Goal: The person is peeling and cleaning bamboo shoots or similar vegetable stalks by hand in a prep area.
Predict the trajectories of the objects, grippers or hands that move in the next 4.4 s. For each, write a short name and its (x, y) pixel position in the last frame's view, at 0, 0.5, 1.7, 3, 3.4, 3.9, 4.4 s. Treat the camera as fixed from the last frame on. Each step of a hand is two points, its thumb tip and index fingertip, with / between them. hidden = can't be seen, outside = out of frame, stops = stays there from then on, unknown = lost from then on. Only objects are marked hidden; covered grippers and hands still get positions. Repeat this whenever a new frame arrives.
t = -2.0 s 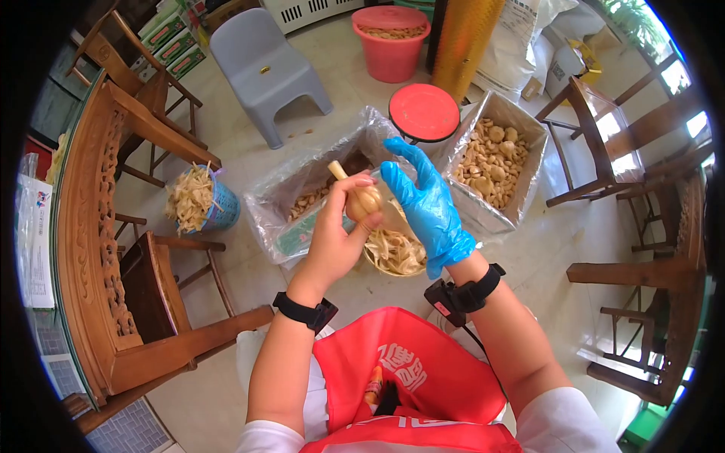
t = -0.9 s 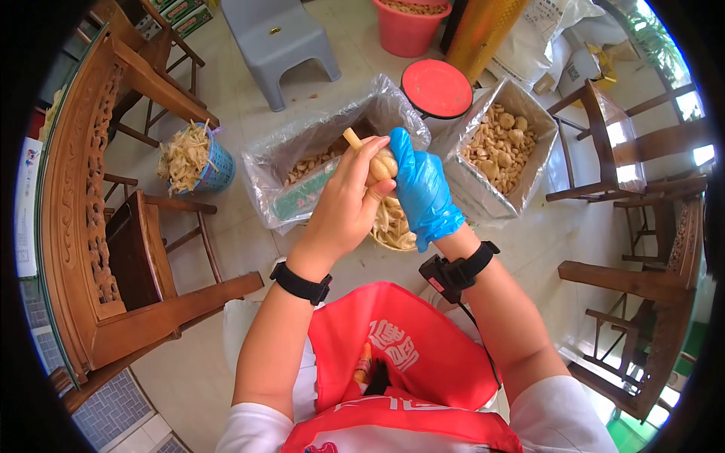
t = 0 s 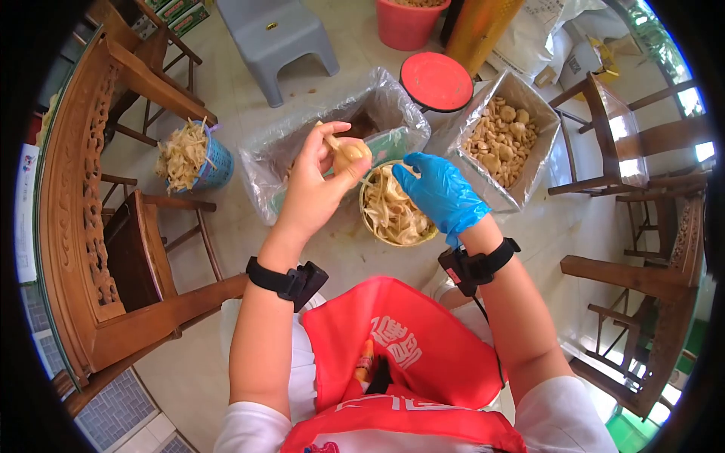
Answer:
garlic bulb with stem: (350, 155) (361, 168) (388, 163) (397, 156) (393, 158) (388, 162) (393, 152)
left hand: (360, 151)/(350, 126) (386, 189)/(357, 116) (377, 160)/(386, 142) (373, 160)/(374, 155) (366, 159)/(370, 159) (369, 165)/(368, 164) (363, 146)/(363, 143)
right hand: (401, 162)/(411, 162) (375, 163)/(373, 147) (398, 133)/(398, 142) (386, 153)/(389, 144) (378, 164)/(385, 144) (376, 166)/(382, 156) (397, 137)/(394, 140)

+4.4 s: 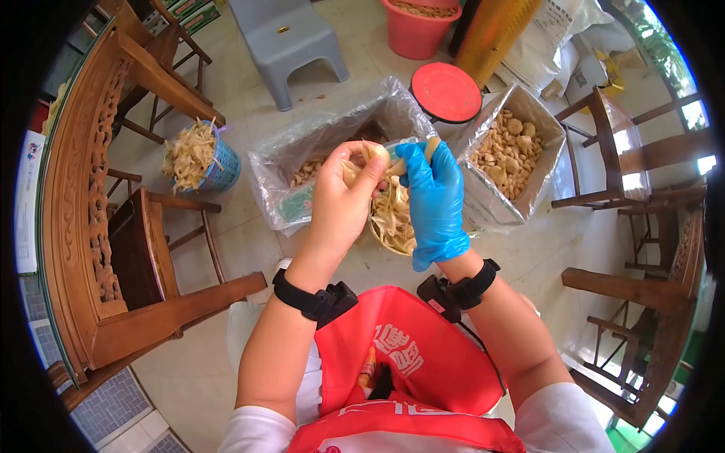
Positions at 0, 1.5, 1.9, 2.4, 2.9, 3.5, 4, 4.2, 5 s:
garlic bulb with stem: (408, 164) (431, 180) (397, 174) (401, 190) (426, 177) (375, 150) (374, 162) (378, 163) (407, 165)
garlic clove: hidden (351, 183) (354, 188) (360, 187) (323, 184) (309, 178) (335, 172) (346, 170) (384, 167)
left hand: (380, 157)/(379, 154) (369, 175)/(361, 166) (379, 184)/(375, 176) (380, 190)/(376, 168) (340, 180)/(330, 162) (325, 174)/(307, 152) (352, 185)/(339, 168) (351, 180)/(347, 170) (313, 168)/(315, 172)
right hand: (413, 150)/(409, 152) (433, 141)/(420, 149) (382, 165)/(382, 174) (384, 164)/(381, 179) (409, 168)/(416, 173) (356, 120)/(354, 131) (353, 169)/(352, 171) (359, 170)/(362, 174) (388, 154)/(388, 159)

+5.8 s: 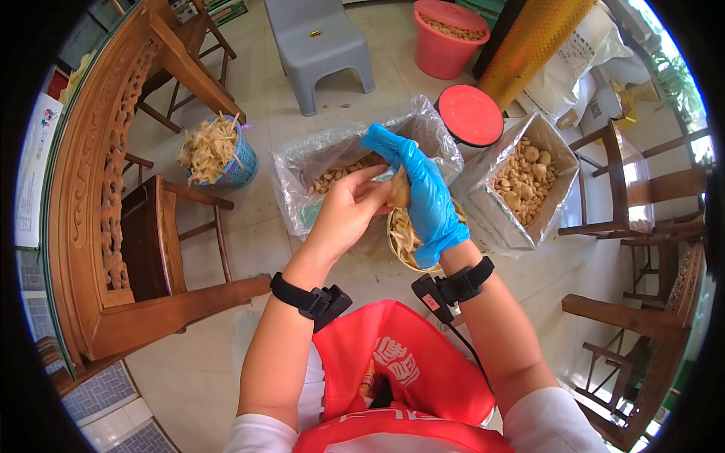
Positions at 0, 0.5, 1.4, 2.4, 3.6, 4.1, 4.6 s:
garlic bulb with stem: (399, 189) (372, 181) (332, 168) (378, 187) (395, 192) (384, 187) (392, 178)
left hand: (391, 180)/(390, 173) (373, 180)/(369, 176) (329, 162)/(334, 160) (385, 190)/(381, 174) (390, 195)/(392, 199) (386, 179)/(383, 176) (354, 161)/(360, 160)
right hand: (410, 142)/(384, 129) (378, 188)/(379, 174) (410, 176)/(411, 161) (394, 174)/(394, 169) (397, 177)/(398, 182) (392, 176)/(395, 178) (415, 160)/(407, 167)

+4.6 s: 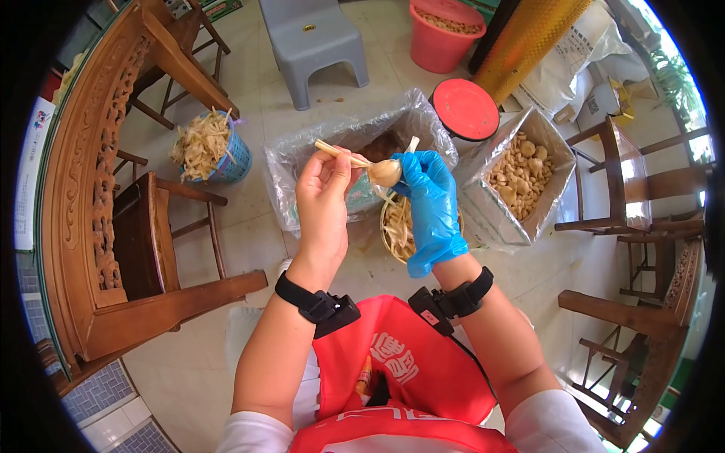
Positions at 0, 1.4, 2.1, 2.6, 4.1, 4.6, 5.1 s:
garlic bulb with stem: (383, 172) (360, 171) (366, 183) (379, 182) (377, 178) (373, 183) (367, 183)
left hand: (343, 155)/(350, 154) (357, 164)/(360, 161) (373, 173)/(369, 170) (381, 178)/(378, 176) (385, 178)/(384, 162) (379, 173)/(385, 165) (373, 167)/(384, 170)
right hand: (406, 153)/(399, 161) (369, 191)/(378, 163) (383, 174)/(380, 166) (399, 165)/(393, 176) (393, 173)/(394, 167) (392, 182)/(395, 169) (389, 182)/(396, 173)

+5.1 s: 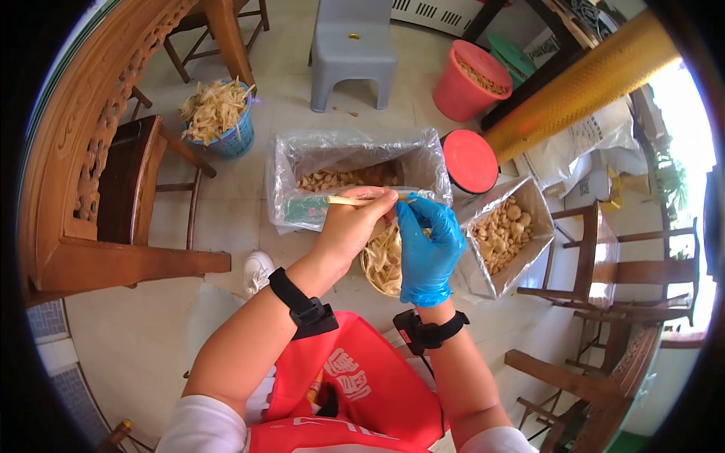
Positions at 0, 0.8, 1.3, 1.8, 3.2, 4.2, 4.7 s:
garlic bulb with stem: (383, 203) (394, 203) (396, 205) (400, 200) (409, 212) (387, 189) (402, 209)
garlic clove: hidden hidden hidden hidden (415, 222) (435, 213) (427, 216)
left hand: (394, 190)/(400, 195) (396, 191)/(405, 197) (393, 193)/(404, 197) (395, 190)/(405, 190) (410, 204)/(412, 200) (384, 182)/(394, 185) (404, 204)/(409, 209)
right hand: (403, 208)/(412, 202) (414, 209)/(421, 204) (405, 223)/(405, 217) (430, 205)/(430, 200) (434, 220)/(425, 215) (461, 211)/(460, 209) (445, 205)/(439, 208)

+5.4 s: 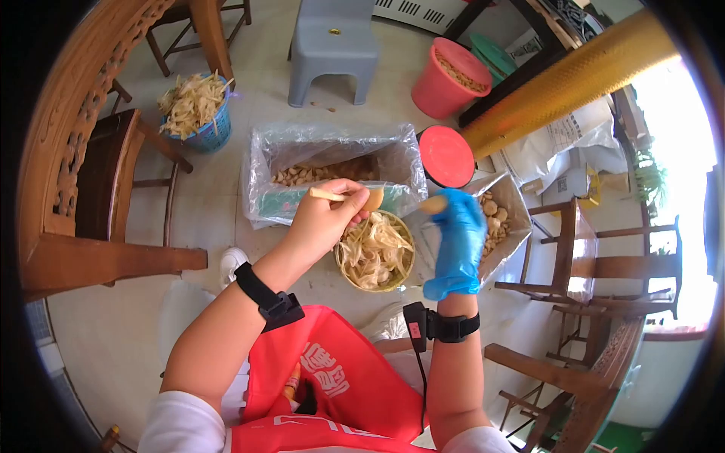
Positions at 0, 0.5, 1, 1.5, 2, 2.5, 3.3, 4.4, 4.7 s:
garlic bulb with stem: (362, 199) (369, 215) (382, 206) (379, 209) (367, 213) (371, 229) (317, 188) (366, 209) (390, 185)
garlic clove: (433, 205) (386, 232) (394, 224) (392, 226) (374, 232) (378, 231) (384, 172) hidden hidden
left hand: (367, 193)/(368, 200) (375, 212)/(375, 212) (381, 207)/(375, 209) (378, 202)/(374, 204) (372, 203)/(366, 208) (370, 216)/(370, 210) (350, 180)/(347, 185) (384, 198)/(376, 192) (378, 194)/(373, 181)
right hand: (447, 198)/(440, 196) (393, 212)/(385, 209) (407, 202)/(399, 198) (403, 207)/(394, 198) (385, 207)/(379, 206) (390, 209)/(377, 212) (405, 176)/(412, 167) (377, 206)/(373, 204) (417, 189)/(410, 191)

